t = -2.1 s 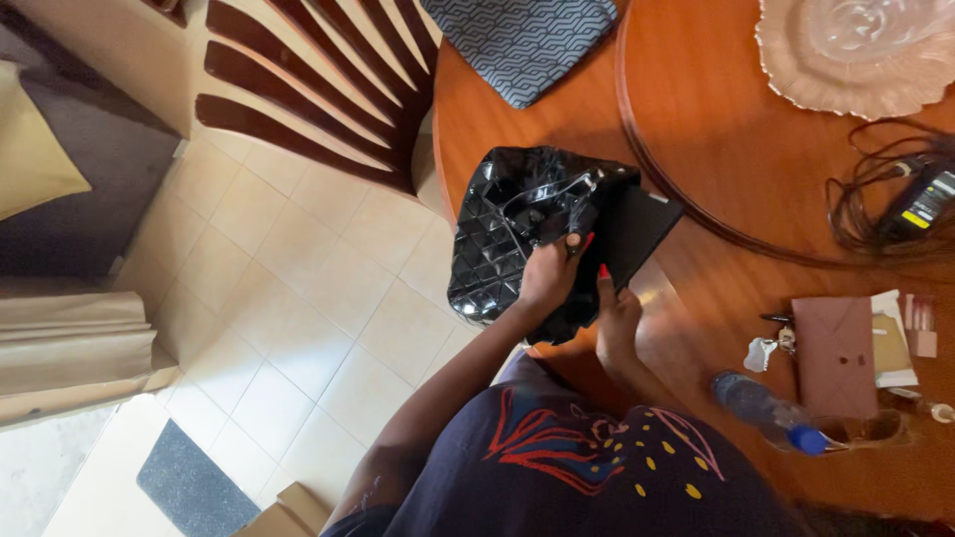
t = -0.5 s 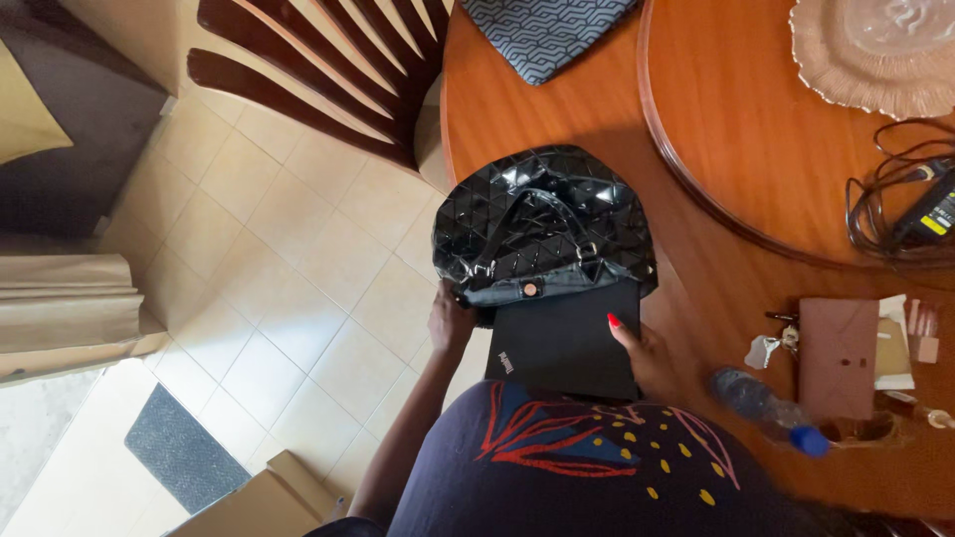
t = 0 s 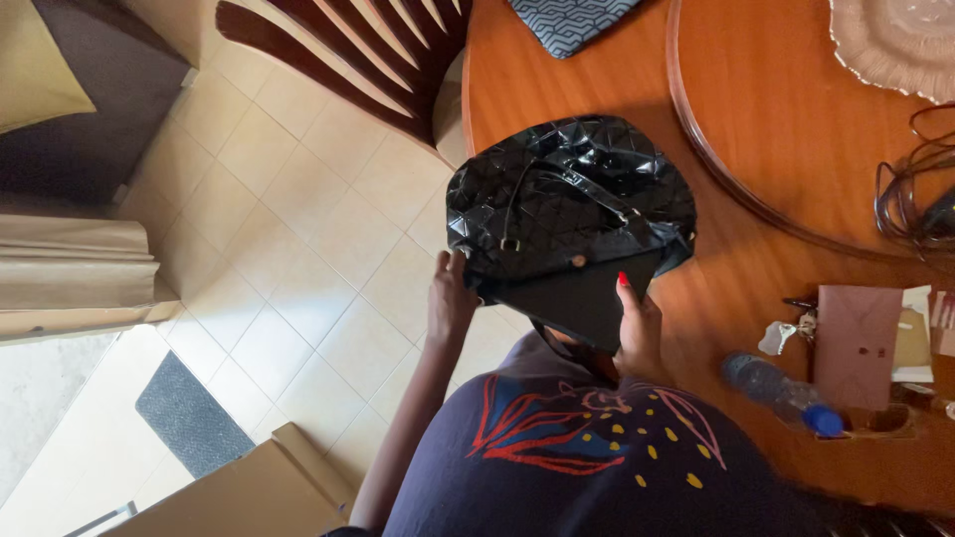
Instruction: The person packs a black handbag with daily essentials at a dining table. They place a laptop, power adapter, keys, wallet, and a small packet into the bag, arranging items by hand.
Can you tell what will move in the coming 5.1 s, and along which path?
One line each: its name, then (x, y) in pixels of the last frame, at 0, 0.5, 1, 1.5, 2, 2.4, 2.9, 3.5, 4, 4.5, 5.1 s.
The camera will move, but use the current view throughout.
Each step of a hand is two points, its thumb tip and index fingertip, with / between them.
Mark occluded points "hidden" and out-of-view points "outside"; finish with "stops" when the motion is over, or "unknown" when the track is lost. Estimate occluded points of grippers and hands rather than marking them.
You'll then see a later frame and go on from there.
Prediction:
glossy black handbag: (570, 201) (572, 200) (578, 195) (597, 186) (584, 174) (575, 160) (559, 156) (562, 152) (568, 157) (581, 143) (572, 152)
black ThinkPad laptop: (579, 295) (583, 278) (586, 260) (566, 237) hidden hidden hidden (567, 193) (567, 193) (567, 193) hidden
black power adapter with cable: (928, 206) (928, 206) (928, 206) (928, 206) (928, 206) (928, 206) (928, 206) (928, 206) (928, 206) (928, 206) outside
left hand: (468, 293)/(464, 262) (565, 282)/(549, 246) (575, 196)/(562, 174) (570, 186)/(573, 174) (580, 223)/(585, 203) (588, 231)/(583, 205) (519, 201)/(526, 180) (505, 155)/(500, 139) (542, 184)/(555, 141) (537, 171)/(561, 124) (612, 203)/(596, 169)
right hand: (625, 286)/(615, 287) (572, 262)/(569, 251) (600, 247)/(589, 242) (578, 201)/(571, 199) (581, 188)/(559, 189) (560, 208)/(550, 205) (566, 216)/(560, 220) (613, 170)/(613, 153) (644, 154)/(663, 138) (644, 216)/(665, 205) outside

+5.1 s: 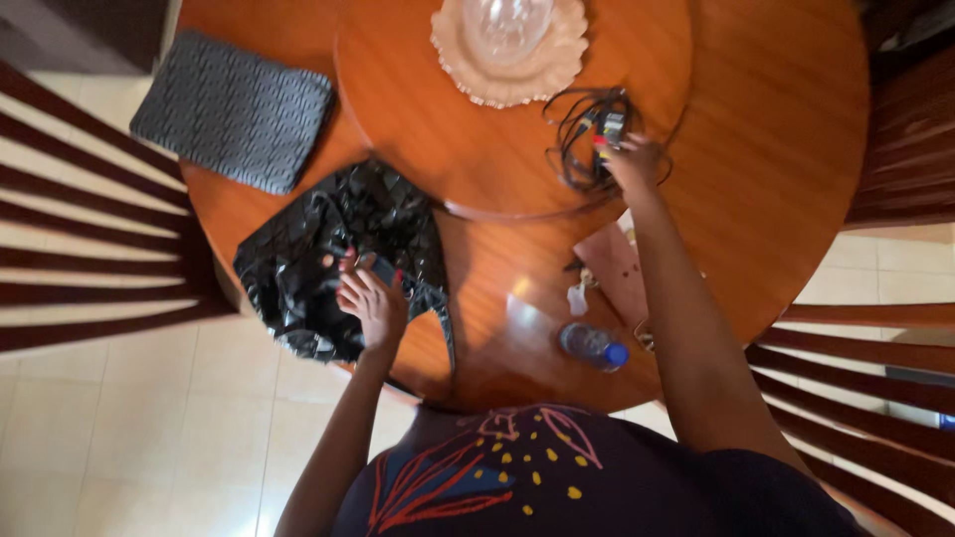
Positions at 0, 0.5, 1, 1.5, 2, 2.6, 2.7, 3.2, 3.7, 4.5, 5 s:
black power adapter with cable: (606, 131) (608, 134) (602, 111) (593, 102) (375, 184) (288, 259) (286, 278) (282, 277) (249, 322) (183, 430) (51, 470)
left hand: (400, 275)/(367, 259) (532, 186)/(529, 186) (570, 148)/(558, 108) (515, 129)/(519, 119) (237, 217)/(246, 202) (49, 424)/(60, 389) outside outside (111, 451)/(134, 452) (302, 341)/(331, 321) (92, 430)/(149, 389)
right hand: (598, 139)/(607, 144) (604, 138)/(671, 149) (581, 154)/(634, 134) (585, 124)/(581, 128) (409, 168)/(415, 176) (383, 216)/(380, 200) (385, 208)/(383, 195) (411, 231)/(412, 222) (344, 275)/(346, 284) (368, 367)/(379, 372) (457, 155)/(456, 160)

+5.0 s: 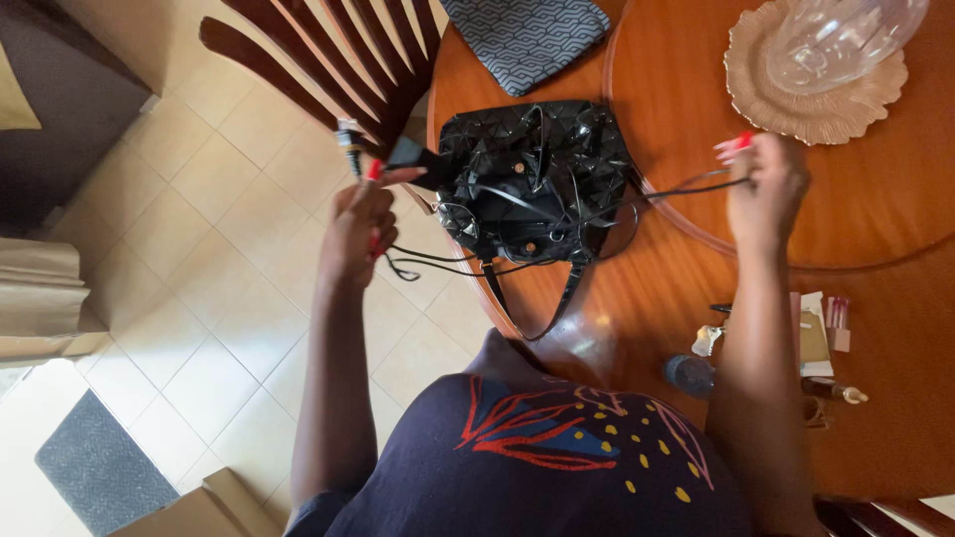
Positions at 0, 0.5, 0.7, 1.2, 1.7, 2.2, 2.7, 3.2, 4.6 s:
black power adapter with cable: (418, 164) (381, 153) (396, 134) (454, 223) (297, 183) (244, 151) (368, 143) (406, 160) (520, 212)
left hand: (369, 173)/(410, 173) (342, 166)/(384, 160) (363, 171)/(405, 162) (348, 277)/(403, 265) (212, 194)/(261, 207) (146, 142)/(200, 151) (288, 139)/(343, 151) (334, 154)/(380, 167) (491, 173)/(513, 164)
right hand: (747, 149)/(740, 154) (684, 173)/(669, 192) (634, 225)/(612, 222) (494, 286)/(497, 280) (743, 61)/(735, 53) outside (601, 149)/(593, 163) (522, 313)/(534, 330) (681, 213)/(648, 186)

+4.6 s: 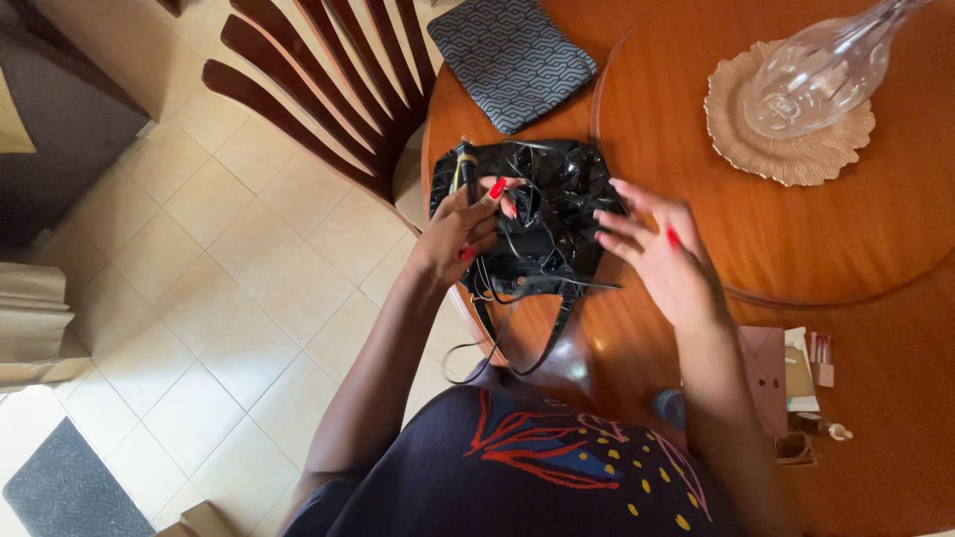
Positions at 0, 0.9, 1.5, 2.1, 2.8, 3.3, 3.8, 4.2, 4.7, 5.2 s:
black power adapter with cable: (519, 231) (511, 250) (509, 233) (514, 237) (529, 257) (500, 215) (555, 245) (534, 262) (551, 250) (568, 238)
left hand: (492, 193)/(513, 185) (528, 242)/(533, 255) (529, 252)/(527, 223) (524, 251)/(528, 208) (563, 258)/(569, 254) (481, 96)/(502, 131) outside (716, 105)/(686, 44) (482, 346)/(417, 302) outside/(51, 403)
right hand: (672, 233)/(641, 207) (635, 131)/(634, 127) (573, 180)/(556, 188) (593, 150)/(584, 159) unknown

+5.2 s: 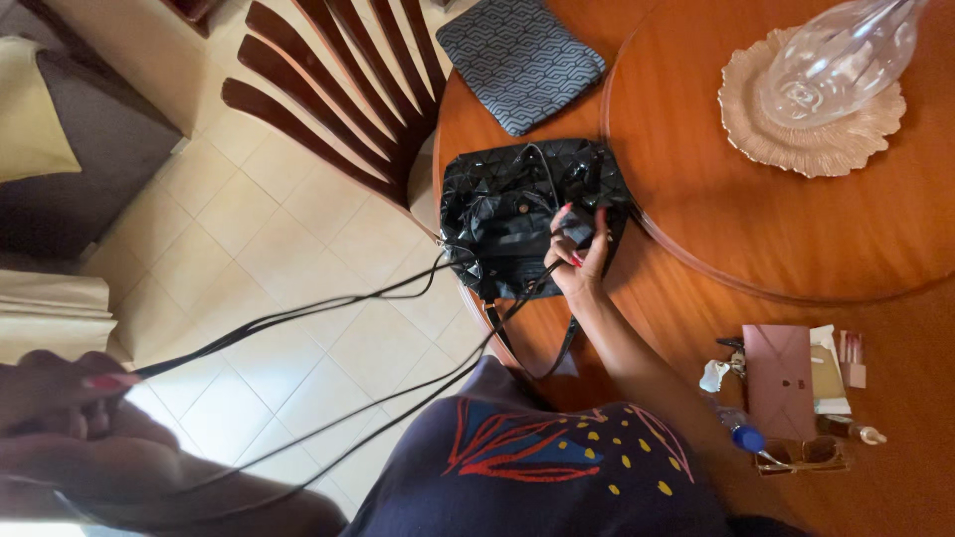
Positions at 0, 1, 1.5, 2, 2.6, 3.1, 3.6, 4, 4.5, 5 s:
black power adapter with cable: (575, 236) (547, 251) (518, 235) (544, 175) (538, 145) (542, 178) (545, 196) (536, 174) (515, 231) (646, 143)
left hand: (5, 384)/(88, 402) (270, 286)/(311, 286) (326, 310)/(400, 324) (293, 329)/(345, 381) (522, 166)/(528, 127) (530, 107)/(556, 99) (503, 102)/(524, 130) (503, 113)/(525, 119) (477, 171)/(538, 161) (505, 273)/(517, 276)
right hand: (596, 209)/(566, 208) (552, 231)/(553, 237) (519, 218)/(518, 228) (568, 153)/(555, 159) (519, 185)/(516, 160) (528, 226)/(527, 211) (627, 88)/(588, 84) (510, 185)/(512, 133) (531, 186)/(529, 170) (673, 102)/(666, 100)

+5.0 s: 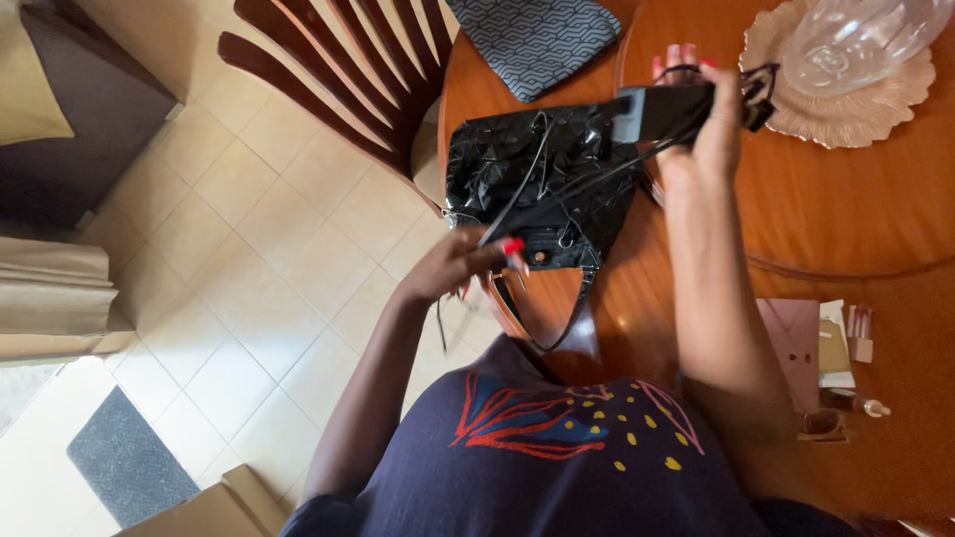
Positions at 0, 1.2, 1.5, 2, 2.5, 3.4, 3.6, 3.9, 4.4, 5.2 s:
black power adapter with cable: (664, 115) (552, 239) (561, 232) (545, 258) (567, 260) (533, 267) (509, 264) (519, 271) (504, 258) (557, 265)
left hand: (510, 252)/(521, 255) (520, 182)/(507, 211) (475, 184)/(490, 196) (491, 210)/(497, 227) (521, 276)/(531, 236) (548, 272)/(568, 247) (516, 256)/(549, 246) (532, 279)/(525, 300) (509, 247)/(532, 244) (553, 235)/(539, 245)
right hand: (695, 70)/(687, 67) (586, 201)/(577, 210) (612, 175)/(603, 181) (583, 200)/(547, 197) (583, 176)/(556, 178) (592, 154)/(593, 137) (577, 198)/(610, 124) (566, 230)/(535, 192) (555, 251)/(521, 233) (559, 262)/(546, 260)

